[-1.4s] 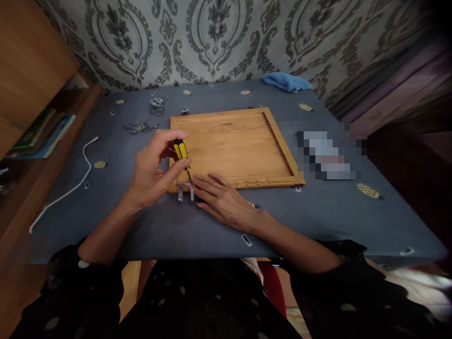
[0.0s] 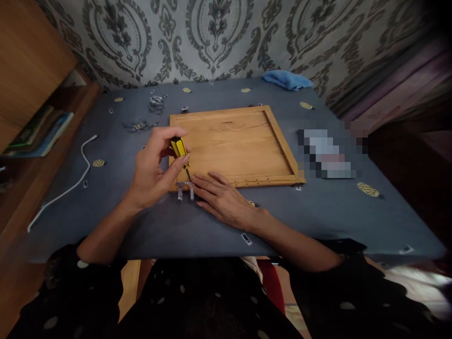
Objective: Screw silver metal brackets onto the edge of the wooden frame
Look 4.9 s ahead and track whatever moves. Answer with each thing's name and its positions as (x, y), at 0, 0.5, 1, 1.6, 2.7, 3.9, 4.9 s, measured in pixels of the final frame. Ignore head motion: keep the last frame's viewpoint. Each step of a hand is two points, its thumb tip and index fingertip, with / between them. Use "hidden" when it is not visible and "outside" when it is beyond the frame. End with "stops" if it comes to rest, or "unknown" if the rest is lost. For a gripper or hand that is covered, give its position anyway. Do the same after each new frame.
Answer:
left hand: (192, 156)/(188, 134) (194, 159)/(193, 138) (196, 163)/(197, 140) (192, 161)/(192, 137) (192, 159)/(192, 137) (193, 162)/(195, 138) (193, 162)/(195, 140)

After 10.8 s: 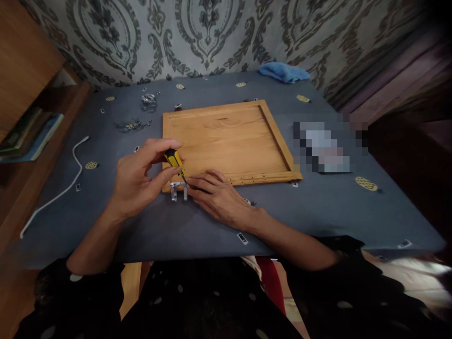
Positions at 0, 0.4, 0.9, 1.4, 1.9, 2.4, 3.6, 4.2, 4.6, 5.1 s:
yellow and black screwdriver: (177, 163) (164, 156) (172, 160) (173, 163) (174, 162) (174, 162) (176, 162) (176, 162) (176, 162) (172, 160)
left hand: (182, 168)/(184, 145) (173, 159)/(169, 130) (180, 164)/(177, 141) (185, 169)/(180, 144) (189, 165)/(180, 146) (183, 164)/(182, 145) (186, 165)/(187, 149) (186, 165)/(178, 144) (182, 164)/(180, 145) (178, 161)/(175, 139)

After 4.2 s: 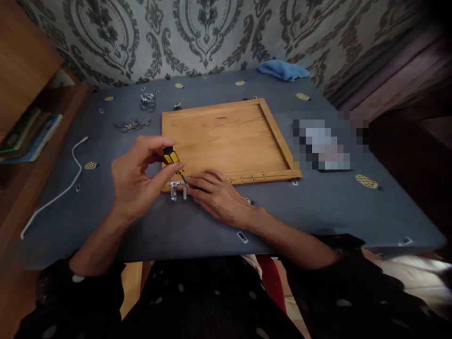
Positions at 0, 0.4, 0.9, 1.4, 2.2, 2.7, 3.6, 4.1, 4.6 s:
left hand: (185, 164)/(177, 143) (181, 164)/(179, 144) (177, 161)/(174, 138) (180, 163)/(175, 142) (184, 163)/(179, 143) (185, 164)/(185, 148) (182, 164)/(183, 148) stops

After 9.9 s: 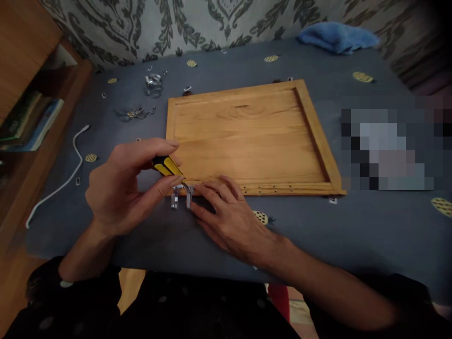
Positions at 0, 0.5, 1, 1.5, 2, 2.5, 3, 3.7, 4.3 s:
yellow and black screwdriver: (172, 170) (176, 172) (167, 165) (172, 168) (175, 169) (174, 169) (133, 149) (157, 147) (158, 134)
left hand: (176, 178)/(171, 142) (180, 179)/(182, 146) (174, 173)/(167, 134) (177, 176)/(174, 141) (185, 179)/(182, 144) (181, 173)/(185, 145) (149, 151)/(114, 110) (152, 136)/(145, 139) (159, 141)/(158, 146)

